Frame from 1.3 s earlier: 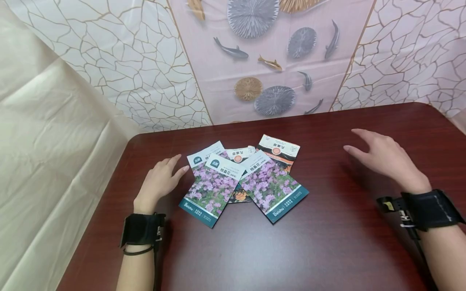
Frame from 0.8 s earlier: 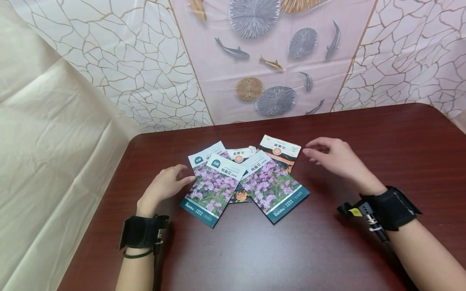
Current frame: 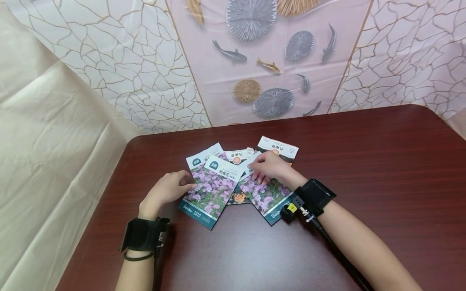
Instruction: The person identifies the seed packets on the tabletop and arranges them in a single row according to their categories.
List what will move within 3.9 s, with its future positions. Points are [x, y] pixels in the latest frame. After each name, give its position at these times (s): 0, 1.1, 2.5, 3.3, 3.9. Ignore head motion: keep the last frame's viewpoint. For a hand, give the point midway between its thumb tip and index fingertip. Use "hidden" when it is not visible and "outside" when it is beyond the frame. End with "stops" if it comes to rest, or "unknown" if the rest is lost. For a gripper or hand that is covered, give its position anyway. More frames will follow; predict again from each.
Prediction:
purple flower seed packet: [211, 192] [211, 191] [217, 183] [208, 176] [180, 164]
left hand: [198, 182] [199, 182] [202, 186] [192, 181] [168, 173]
right hand: [253, 169] [247, 169] [255, 163] [256, 157] [239, 178]

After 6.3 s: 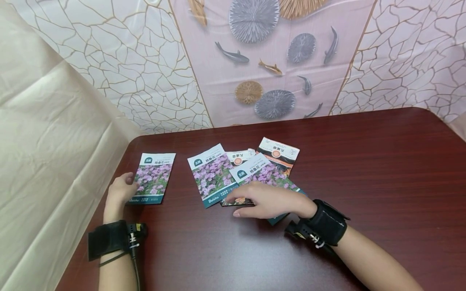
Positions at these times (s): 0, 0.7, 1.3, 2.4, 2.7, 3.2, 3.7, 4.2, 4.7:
purple flower seed packet: [214, 175] [214, 175] [214, 175] [213, 173] [213, 170] [210, 163] [214, 155] [225, 160] [219, 157]
left hand: [141, 178] [180, 161] [194, 167] [204, 178] [204, 177] [198, 170] [199, 164] [208, 168] [201, 164]
right hand: [233, 208] [242, 183] [247, 189] [248, 194] [248, 194] [247, 186] [247, 170] [253, 170] [251, 170]

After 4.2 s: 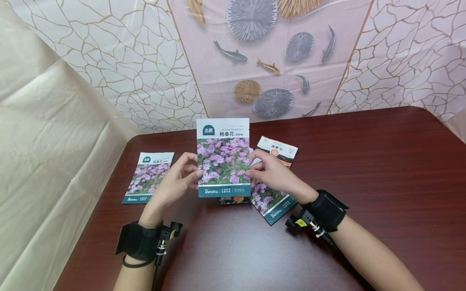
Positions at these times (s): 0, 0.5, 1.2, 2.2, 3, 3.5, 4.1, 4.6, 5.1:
purple flower seed packet: [224, 158] [217, 155] [183, 157] [187, 175] stops
left hand: [206, 167] [200, 163] [171, 158] [173, 176] [177, 176] [203, 185] [201, 186] unknown
right hand: [252, 169] [249, 169] [251, 168] [246, 179] [236, 197] [231, 210] unknown

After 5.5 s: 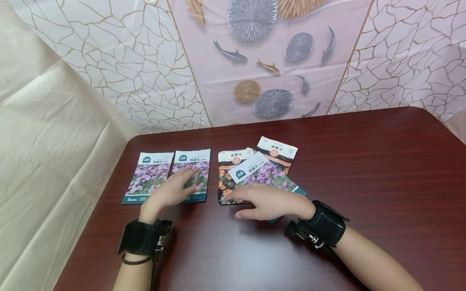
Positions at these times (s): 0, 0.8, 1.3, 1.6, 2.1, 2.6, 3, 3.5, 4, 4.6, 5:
purple flower seed packet: [267, 183] [267, 183] [267, 183] [267, 183] [267, 183] [267, 183] [266, 186] [271, 187] [273, 186] [278, 185] [293, 182]
orange marigold seed packet: [232, 178] [232, 178] [232, 178] [232, 178] [232, 178] [232, 178] [232, 178] [232, 178] [232, 178] [238, 175] [253, 170]
orange marigold seed packet: [275, 159] [275, 159] [275, 159] [275, 159] [275, 159] [275, 159] [275, 159] [275, 159] [275, 159] [278, 156] [293, 151]
left hand: [204, 177] [226, 180] [240, 191] [246, 197] [247, 198] [240, 197] [237, 196] [248, 203] [238, 200] [247, 206] [249, 207]
right hand: [234, 207] [256, 172] [271, 165] [276, 164] [275, 167] [258, 187] [252, 199] [258, 196] [253, 200] [255, 204] [267, 196]

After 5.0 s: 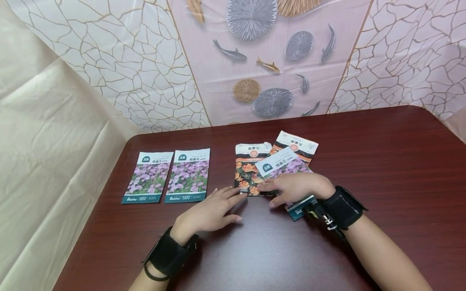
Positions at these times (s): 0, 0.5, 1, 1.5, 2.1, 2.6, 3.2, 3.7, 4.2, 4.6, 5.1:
purple flower seed packet: [293, 181] [310, 177] [316, 176] [317, 176] [318, 176] [317, 177] [318, 177] [315, 176] [315, 172] [306, 160] [291, 157]
orange marigold seed packet: [253, 170] [265, 166] [269, 168] stops
orange marigold seed packet: [293, 150] [301, 145] [306, 145] [309, 142] stops
left hand: [249, 206] [248, 204] [259, 209] [257, 208] [263, 207] [262, 204] [261, 204] [260, 202] [259, 201] [258, 199] [257, 195]
right hand: [267, 195] [286, 187] [292, 185] [304, 163] [328, 165] [331, 169] [332, 169] [338, 167] [339, 163] [332, 154] [317, 152]

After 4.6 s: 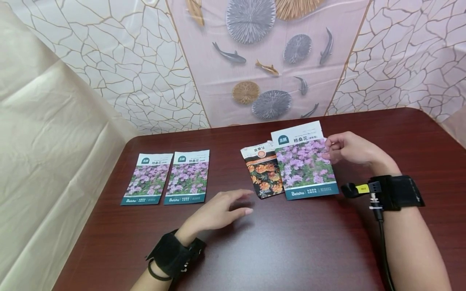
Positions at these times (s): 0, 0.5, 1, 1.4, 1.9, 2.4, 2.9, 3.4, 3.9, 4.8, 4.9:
purple flower seed packet: [304, 161] [289, 158] [274, 159] [266, 161] [256, 162] [254, 164] [240, 160] [220, 157] [218, 165] [224, 171] [225, 171]
left hand: [257, 199] [256, 196] [253, 190] [250, 185] [241, 180] [238, 180] [227, 174] [209, 166] [207, 169] [212, 176] [212, 176]
right hand: [331, 155] [316, 153] [303, 156] [295, 157] [284, 159] [281, 162] [278, 159] [278, 160] [274, 164] [254, 193] [252, 196]

